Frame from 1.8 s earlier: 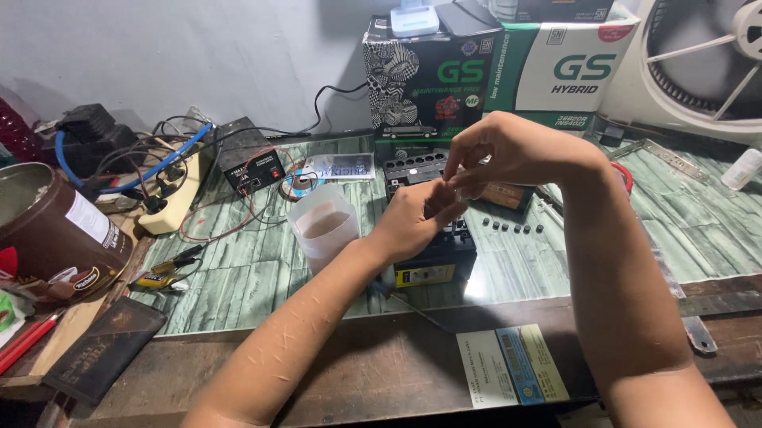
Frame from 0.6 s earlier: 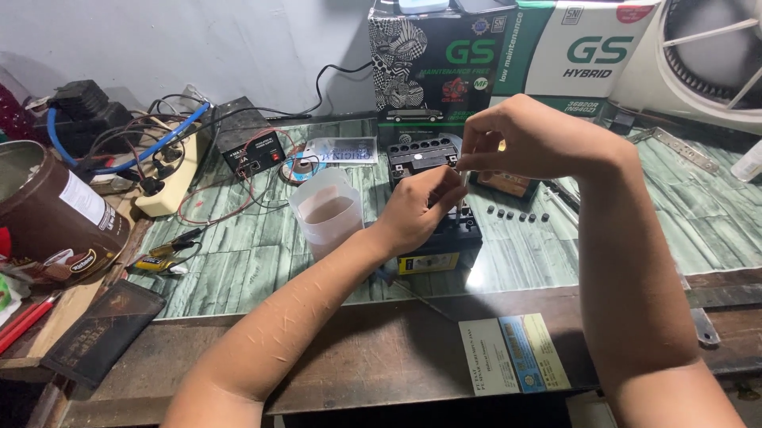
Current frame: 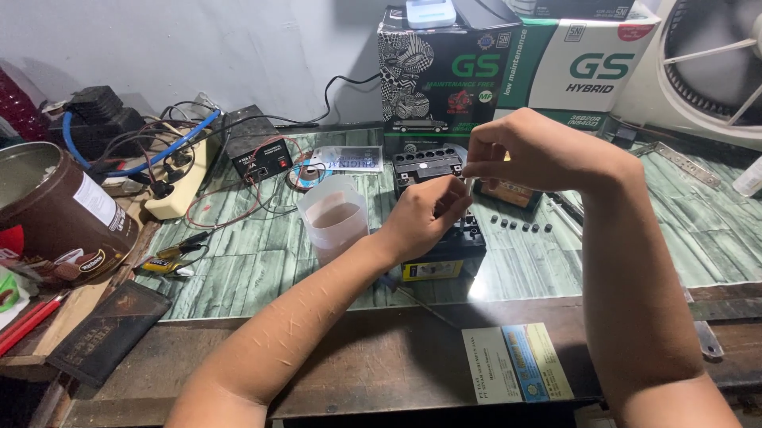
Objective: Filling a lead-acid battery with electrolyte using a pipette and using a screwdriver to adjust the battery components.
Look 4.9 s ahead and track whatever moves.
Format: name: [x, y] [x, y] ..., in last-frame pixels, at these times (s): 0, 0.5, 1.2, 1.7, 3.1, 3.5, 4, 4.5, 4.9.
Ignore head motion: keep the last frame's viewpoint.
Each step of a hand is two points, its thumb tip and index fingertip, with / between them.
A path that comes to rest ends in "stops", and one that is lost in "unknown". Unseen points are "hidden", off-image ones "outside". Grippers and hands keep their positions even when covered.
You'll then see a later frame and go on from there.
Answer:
right hand: [466, 176]/[487, 181] [469, 170]/[486, 174] [477, 162]/[483, 164] [465, 167]/[496, 171] [466, 156]/[487, 153] [463, 156]/[485, 155] [463, 154]/[485, 152] [464, 150]/[486, 147] [464, 149]/[487, 145]

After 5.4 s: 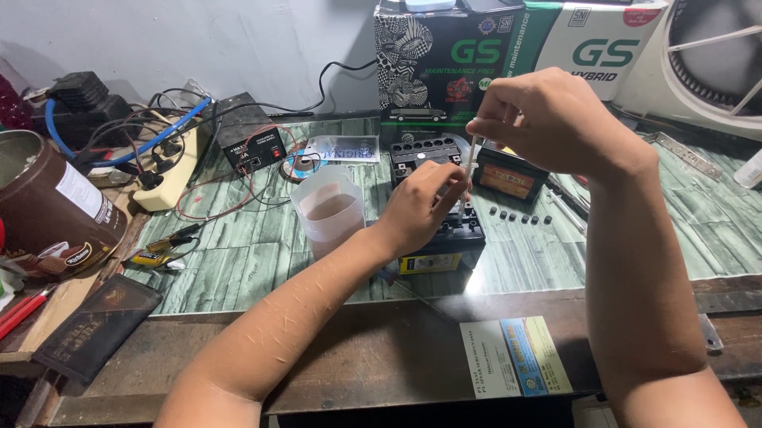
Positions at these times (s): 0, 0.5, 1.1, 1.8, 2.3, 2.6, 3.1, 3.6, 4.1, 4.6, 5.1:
right hand: [474, 132]/[495, 128] [472, 124]/[494, 121] [471, 117]/[498, 119] [476, 107]/[495, 109] [473, 107]/[490, 108] [471, 122]/[495, 124] [467, 143]/[494, 145] [471, 124]/[499, 130] [472, 118]/[506, 128] [480, 113]/[516, 124] [485, 106]/[518, 120]

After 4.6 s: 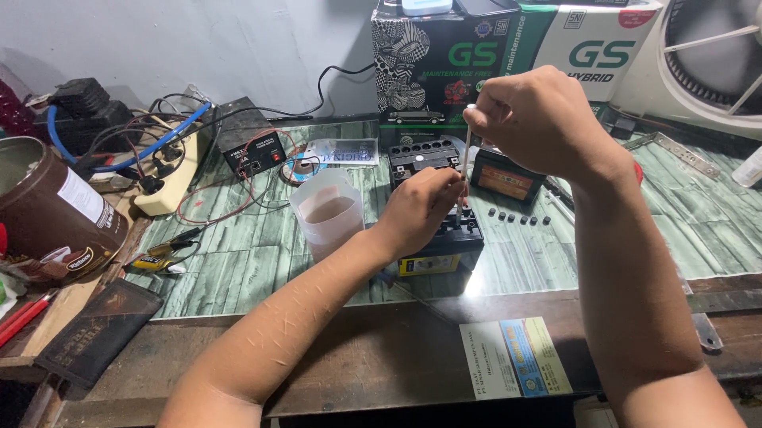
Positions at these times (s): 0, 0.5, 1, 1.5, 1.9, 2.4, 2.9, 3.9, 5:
slim clear plastic syringe: [466, 160] [466, 159] [463, 161] [465, 163] [466, 160] [465, 162] [498, 110] [402, 141] [374, 163]
left hand: [461, 187]/[459, 202] [460, 188]/[460, 204] [460, 187]/[457, 197] [460, 188]/[459, 193] [460, 185]/[457, 198] [458, 186]/[459, 191] [456, 183]/[438, 171] [463, 226]/[448, 226] [392, 267]/[383, 265]
right hand: [477, 115]/[513, 126] [482, 109]/[515, 122] [468, 118]/[511, 124] [463, 122]/[488, 125] [465, 112]/[498, 123] [456, 176]/[468, 161] [485, 129]/[496, 116] [386, 148]/[447, 113] [370, 171]/[394, 118]

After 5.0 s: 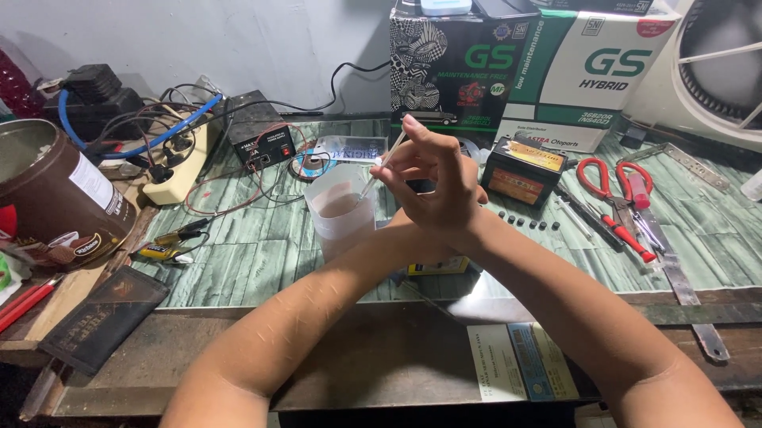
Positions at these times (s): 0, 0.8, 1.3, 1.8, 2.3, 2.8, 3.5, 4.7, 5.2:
slim clear plastic syringe: [385, 163] [380, 173] [375, 179] [415, 140] [557, 114] [531, 167] [497, 177] [490, 194] [486, 193]
left hand: [394, 268]/[385, 266] [406, 265]/[397, 265] [471, 221]/[459, 223] [485, 225]/[465, 220] [469, 212]/[471, 205] [469, 205]/[474, 199] [467, 204]/[473, 202] [490, 201]/[480, 197] [489, 206]/[483, 208]
right hand: [379, 171]/[407, 118] [379, 175]/[383, 145] [377, 173]/[378, 167] [421, 125]/[437, 107] [557, 77]/[593, 60] [536, 147]/[554, 124] [497, 161]/[512, 143] [488, 195]/[500, 176] [492, 177]/[498, 178]

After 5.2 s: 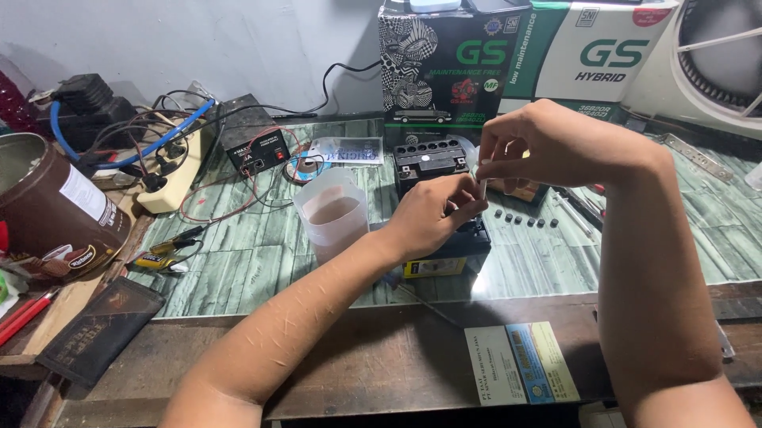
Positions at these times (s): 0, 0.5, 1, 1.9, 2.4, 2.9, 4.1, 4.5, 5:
right hand: [488, 174]/[494, 175] [494, 170]/[498, 176] [489, 175]/[487, 170] [495, 164]/[504, 173] [486, 160]/[496, 159] [484, 161]/[496, 158] [479, 158]/[491, 156] [485, 158]/[500, 156] [481, 155]/[496, 151]

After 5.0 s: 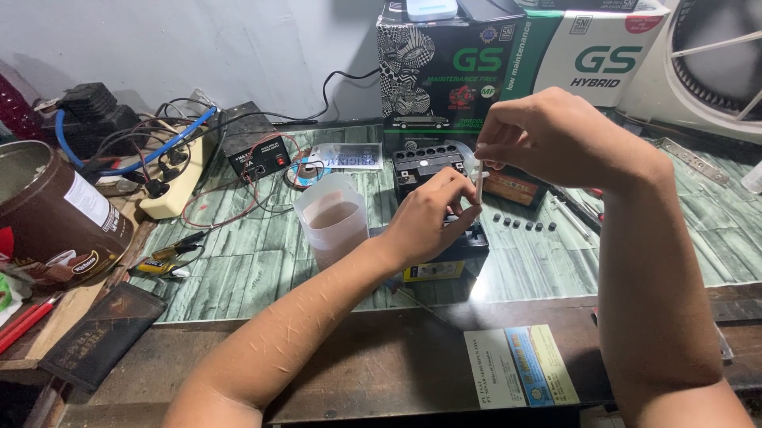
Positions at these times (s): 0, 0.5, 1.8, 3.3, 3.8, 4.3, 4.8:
slim clear plastic syringe: [479, 182] [478, 181] [479, 178] [480, 176] [480, 172] [481, 171] [482, 165]
right hand: [479, 159]/[494, 155] [476, 155]/[489, 149] [480, 146]/[495, 141] [487, 133]/[498, 135] [482, 127]/[496, 131] [487, 122]/[522, 127] [487, 161]/[505, 142]

